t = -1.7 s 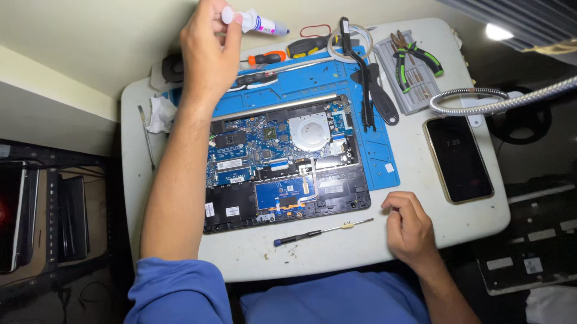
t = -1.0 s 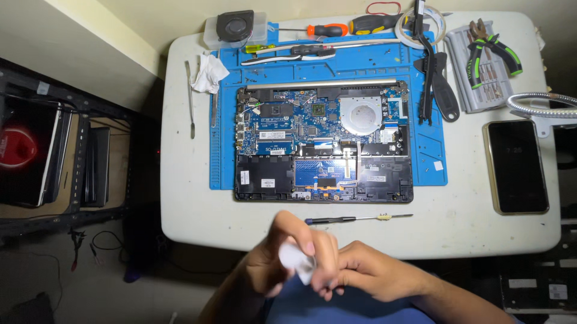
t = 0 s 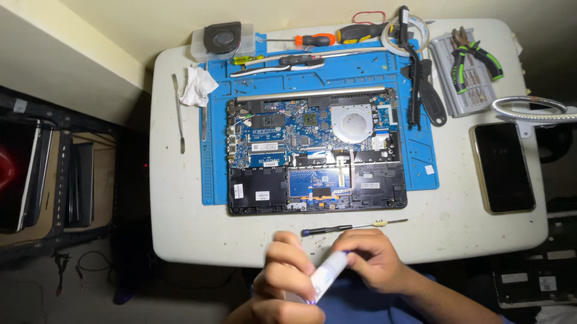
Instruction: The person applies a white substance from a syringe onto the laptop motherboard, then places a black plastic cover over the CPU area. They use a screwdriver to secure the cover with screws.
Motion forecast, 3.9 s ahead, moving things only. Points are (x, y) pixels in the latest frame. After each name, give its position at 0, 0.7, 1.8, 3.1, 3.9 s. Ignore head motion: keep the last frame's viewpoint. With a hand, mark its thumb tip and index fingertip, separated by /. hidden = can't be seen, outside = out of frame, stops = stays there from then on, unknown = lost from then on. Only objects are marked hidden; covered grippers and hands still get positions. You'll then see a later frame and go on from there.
white thermal paste syringe: (323, 277) (441, 267) (360, 219) (347, 236) (338, 221)
green and black pliers: (471, 58) (471, 58) (292, 252) (304, 240) (303, 237)
small blue syringe cap: hidden (465, 223) (348, 199) (328, 232) (320, 219)
left hand: (308, 299)/(320, 318) (481, 82)/(449, 80) (283, 300)/(302, 237) (297, 250)/(299, 236) (304, 250)/(302, 230)
right hand: (347, 258)/(334, 256) (482, 236)/(438, 232) (366, 219)/(340, 227) (347, 247)/(351, 251) (340, 225)/(341, 210)

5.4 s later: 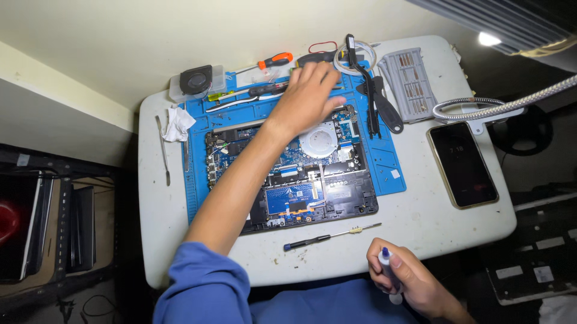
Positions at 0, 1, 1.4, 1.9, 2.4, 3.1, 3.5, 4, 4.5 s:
white thermal paste syringe: (390, 274) (340, 265) (343, 232) (285, 232) (276, 230) (243, 226) (243, 222) (209, 187) (234, 105)
small blue syringe cap: (385, 252) (378, 221) (376, 208) (334, 218) (326, 220) (392, 157) stops
left hand: (345, 102)/(339, 79) (331, 259)/(313, 266) (274, 254)/(306, 244) (280, 239)/(277, 222) (272, 234)/(269, 220) (229, 228)/(237, 213) (227, 223)/(238, 210) (152, 201)/(197, 176) (192, 82)/(231, 97)
right hand: (388, 254)/(379, 273) (330, 287)/(351, 273) (362, 227)/(353, 213) (321, 247)/(319, 209) (330, 214)/(326, 233) (393, 160)/(394, 153) (392, 161)/(393, 150) (395, 159)/(396, 152) (381, 172)/(384, 177)

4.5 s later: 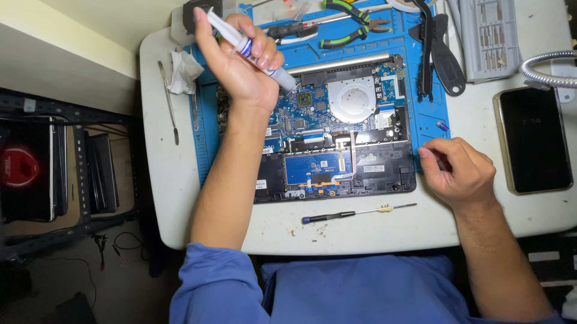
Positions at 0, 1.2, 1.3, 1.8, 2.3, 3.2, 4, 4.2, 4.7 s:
white thermal paste syringe: (252, 50) (272, 62) (272, 62) (277, 62) (281, 64) (285, 65) stops
left hand: (197, 16)/(248, 39) (232, 24)/(273, 60) (234, 24)/(274, 61) (244, 27)/(280, 60) (255, 31)/(284, 62) (263, 35)/(289, 67) (266, 36)/(290, 66) stops
right hand: (425, 144)/(428, 150) (415, 153)/(417, 157) (414, 153)/(417, 157) (417, 151)/(422, 155) (418, 151)/(424, 155) stops

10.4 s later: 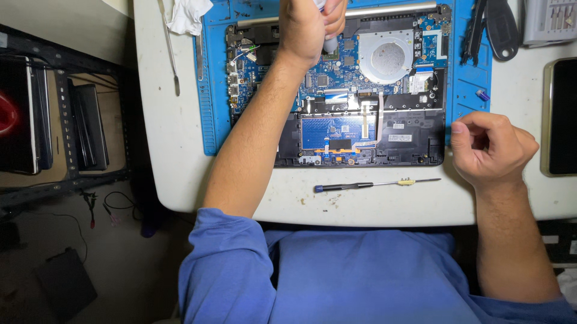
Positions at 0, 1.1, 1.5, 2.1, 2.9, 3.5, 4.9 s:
white thermal paste syringe: (323, 13) (310, 22) (283, 5) (216, 13) (237, 14) (244, 14) (274, 39)
left hand: outside/(327, 13) outside/(287, 4) outside outside/(216, 12) outside/(239, 15) outside/(249, 15) outside/(264, 29)

